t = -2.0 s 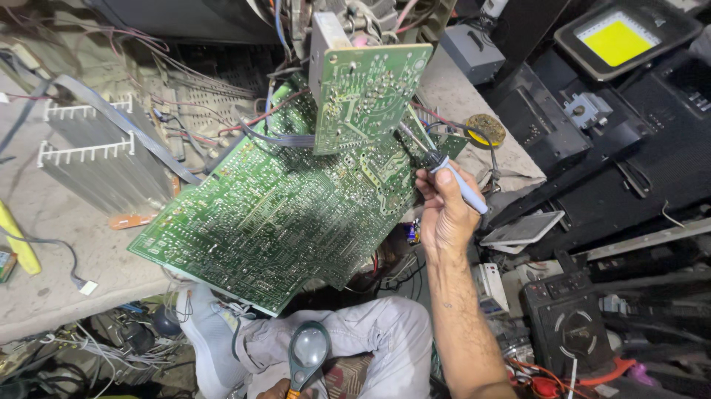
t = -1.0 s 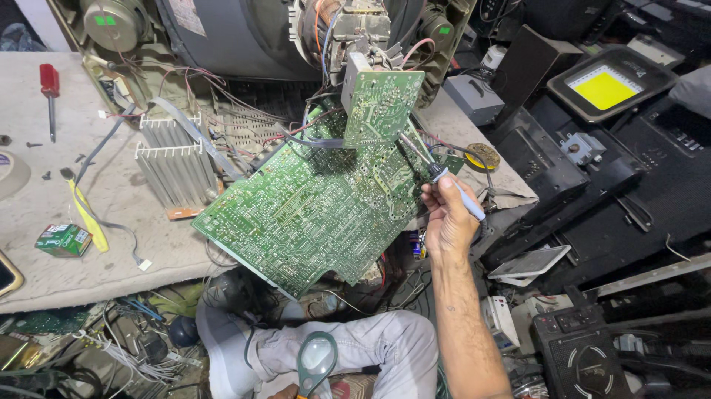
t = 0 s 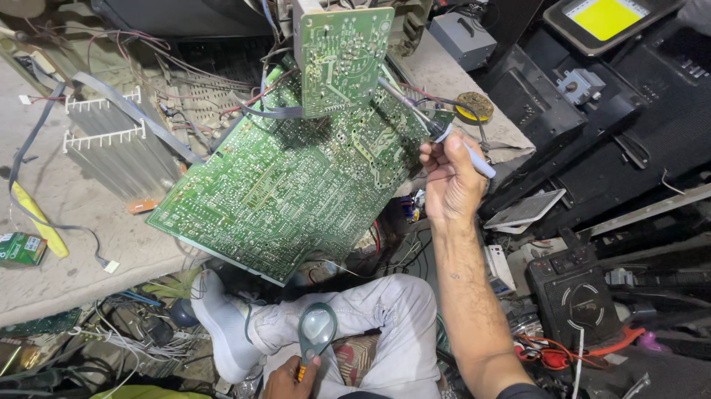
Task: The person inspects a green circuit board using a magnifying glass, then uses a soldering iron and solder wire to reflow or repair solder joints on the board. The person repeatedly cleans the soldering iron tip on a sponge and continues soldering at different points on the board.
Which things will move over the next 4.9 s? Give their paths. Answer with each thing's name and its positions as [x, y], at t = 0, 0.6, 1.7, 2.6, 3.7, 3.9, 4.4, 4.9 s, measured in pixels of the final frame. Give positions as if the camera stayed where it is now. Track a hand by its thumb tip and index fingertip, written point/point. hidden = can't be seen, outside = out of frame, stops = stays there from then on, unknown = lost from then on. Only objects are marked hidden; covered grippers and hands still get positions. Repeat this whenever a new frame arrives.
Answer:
soldering iron with light blue handle: [439, 130] [500, 187] [484, 280] [475, 294] [474, 290] [474, 288] [477, 287] [476, 278]
magnifying glass with orange handle: [313, 339] [314, 340] [340, 374] [293, 338] [293, 336] [295, 335] [300, 349] [292, 352]
left hand: [325, 349]/[312, 360] [323, 352]/[311, 363] [328, 385]/[318, 374] [305, 359]/[287, 363] [300, 359]/[282, 361] [303, 357]/[281, 358] [291, 364]/[287, 344] [258, 348]/[248, 337]
right hand: [457, 141]/[451, 133] [519, 196]/[512, 190] [505, 281]/[496, 279] [495, 292]/[478, 300] [491, 287]/[476, 298] [491, 286]/[476, 296] [493, 284]/[478, 295] [490, 269]/[474, 280]

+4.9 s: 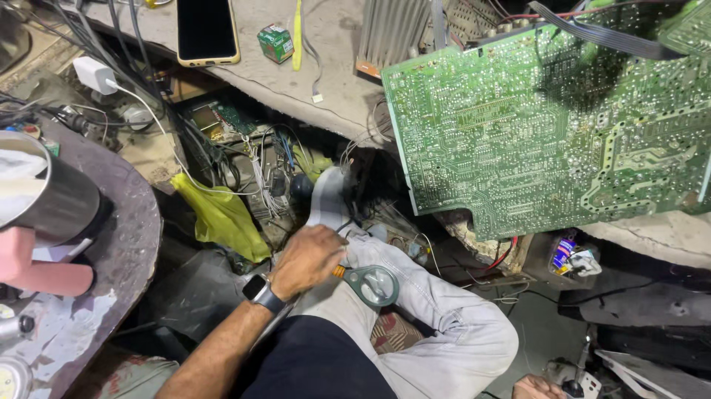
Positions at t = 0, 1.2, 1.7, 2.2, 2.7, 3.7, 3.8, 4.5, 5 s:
soldering iron with light blue handle: [571, 389] outside outside outside outside [633, 376] [630, 376] [603, 368] [615, 369]
round yellow flux tin: outside outside outside outside outside [531, 336] [529, 336] [522, 341] [527, 339]
left hand: [343, 255]/[343, 240] [326, 226]/[328, 213] outside unknown
right hand: [597, 397]/[567, 389] outside outside outside outside [482, 345]/[613, 384] [480, 346]/[608, 384] [476, 350]/[586, 379] [482, 347]/[593, 379]

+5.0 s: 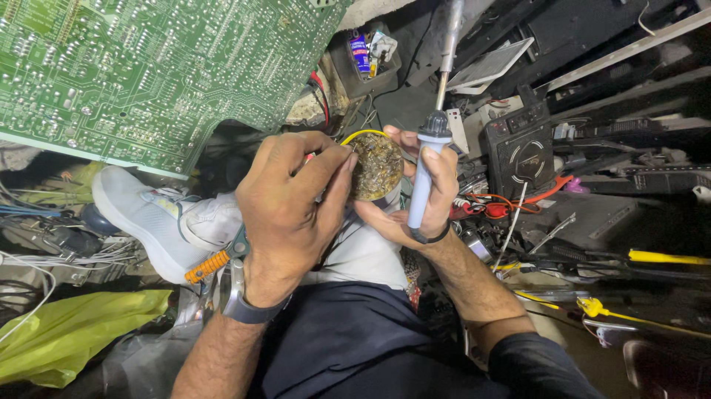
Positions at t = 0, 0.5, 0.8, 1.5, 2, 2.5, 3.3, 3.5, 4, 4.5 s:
soldering iron with light blue handle: [435, 127] [431, 129] [425, 130] [425, 130] [423, 130] [418, 136] [421, 143] [428, 134] [569, 23] [472, 85]
round yellow flux tin: [372, 165] [369, 167] [369, 169] [369, 168] [367, 168] [368, 171] [372, 171] [374, 165] [468, 52] [395, 111]
left hand: [350, 160]/[346, 149] [352, 154]/[345, 143] [347, 160]/[351, 124] [345, 155]/[342, 125] [344, 152]/[339, 141] [348, 152]/[339, 146] [359, 162]/[359, 143] [357, 155]/[354, 142] [332, 140]/[328, 133] [391, 117]/[394, 86]
right hand: [355, 199]/[427, 155] [352, 201]/[424, 158] [350, 202]/[418, 158] [351, 199]/[418, 156] [348, 198]/[414, 158] [347, 199]/[411, 160] [347, 196]/[412, 167] [353, 195]/[421, 156] [428, 86]/[557, 46] [374, 158]/[463, 109]

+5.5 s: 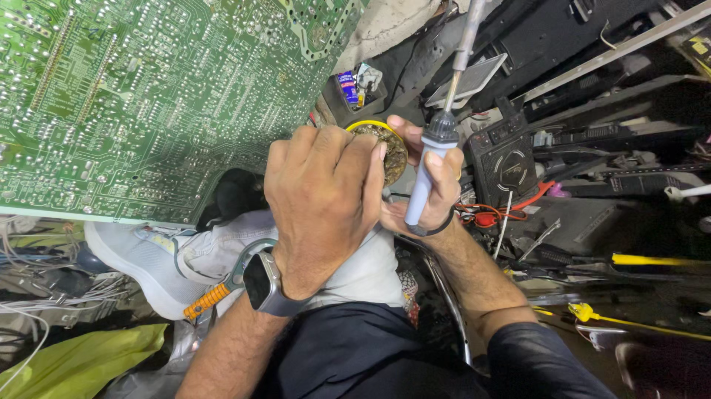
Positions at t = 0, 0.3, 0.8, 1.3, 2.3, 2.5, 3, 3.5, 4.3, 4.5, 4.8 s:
soldering iron with light blue handle: [441, 130] [428, 142] [429, 138] [430, 144] outside outside [514, 9] [509, 56] [541, 57] [541, 46] [516, 66]
round yellow flux tin: [382, 149] [379, 152] [380, 157] [382, 161] outside outside outside stops
short piece of solder wire: hidden hidden hidden hidden hidden hidden [364, 100] [391, 138] [371, 143] [374, 145] [384, 146]
left hand: [382, 151]/[371, 141] [382, 155]/[368, 149] [371, 168]/[371, 140] [371, 159]/[373, 134] [311, 139]/[312, 132] [309, 120]/[312, 111] [346, 107]/[353, 119] [367, 134]/[372, 159] [347, 145]/[356, 169] [351, 146]/[360, 170] [361, 148]/[369, 166]
right hand: [355, 186]/[433, 157] [351, 189]/[415, 167] [348, 184]/[416, 167] [353, 190]/[420, 172] outside outside [421, 91]/[518, 42] [392, 151]/[516, 98] [418, 135]/[538, 106] [431, 123]/[540, 94] [412, 154]/[523, 103]

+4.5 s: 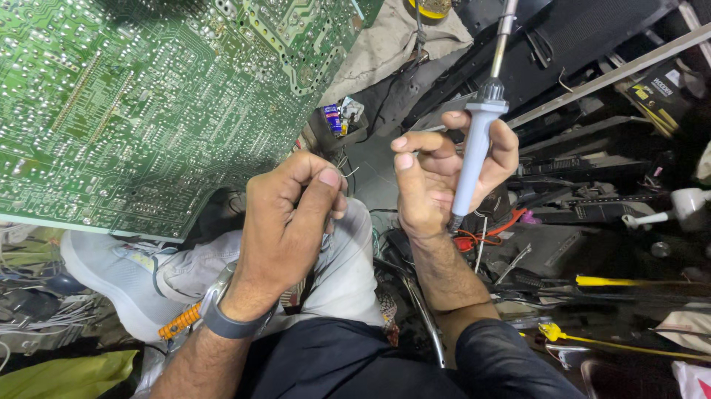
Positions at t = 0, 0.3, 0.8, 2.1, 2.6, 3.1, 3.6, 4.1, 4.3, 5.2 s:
soldering iron with light blue handle: [490, 95] [469, 110] [439, 127] [426, 109] [425, 107] [434, 95] [398, 119] [365, 93] [363, 92] [374, 56]
short piece of solder wire: [351, 172] [360, 172] [361, 188] [365, 180] [360, 188] [355, 176] hidden hidden hidden hidden
left hand: [332, 172]/[339, 193] [340, 174]/[347, 190] [342, 183]/[343, 200] [351, 201]/[346, 189] [347, 199]/[341, 191] [334, 197]/[328, 187] [229, 109]/[214, 101] [219, 90]/[211, 94] [218, 99]/[212, 89] [227, 101]/[219, 89]
right hand: [403, 154]/[491, 133] [386, 181]/[476, 140] [364, 198]/[449, 157] [366, 195]/[441, 136] [369, 191]/[442, 132] [381, 198]/[451, 126] [422, 134]/[421, 118] [394, 102]/[383, 95] [392, 97]/[382, 92] [402, 53]/[396, 54]

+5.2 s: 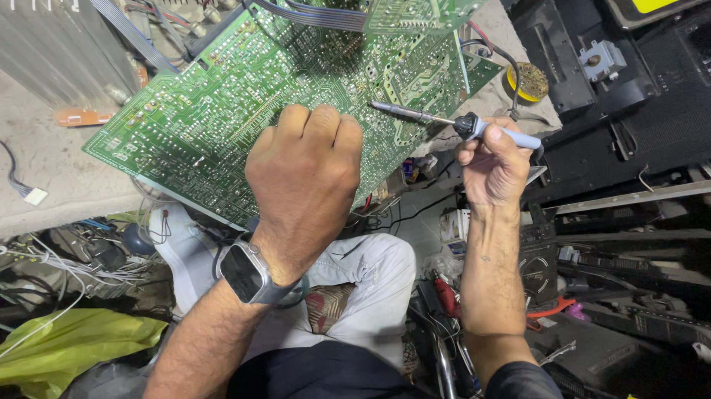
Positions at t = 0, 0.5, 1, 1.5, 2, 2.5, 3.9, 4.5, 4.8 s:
soldering iron with light blue handle: [468, 126] [467, 127] [466, 123] [467, 122] [473, 102] [476, 98] [466, 160] [462, 148] [481, 130]
left hand: [347, 147]/[345, 138] [346, 145]/[346, 136] [340, 142]/[341, 138] [339, 141]/[340, 136] [347, 140]/[344, 135] [347, 134]/[345, 136] [353, 118]/[351, 118] [352, 124]/[351, 120] [352, 123]/[348, 123]
right hand: [496, 130]/[488, 129] [495, 130]/[490, 128] [496, 128]/[487, 127] [496, 127]/[488, 123] [504, 99]/[493, 98] [509, 95]/[499, 94] [488, 176]/[487, 160] [485, 163]/[485, 150] [501, 146]/[506, 131]

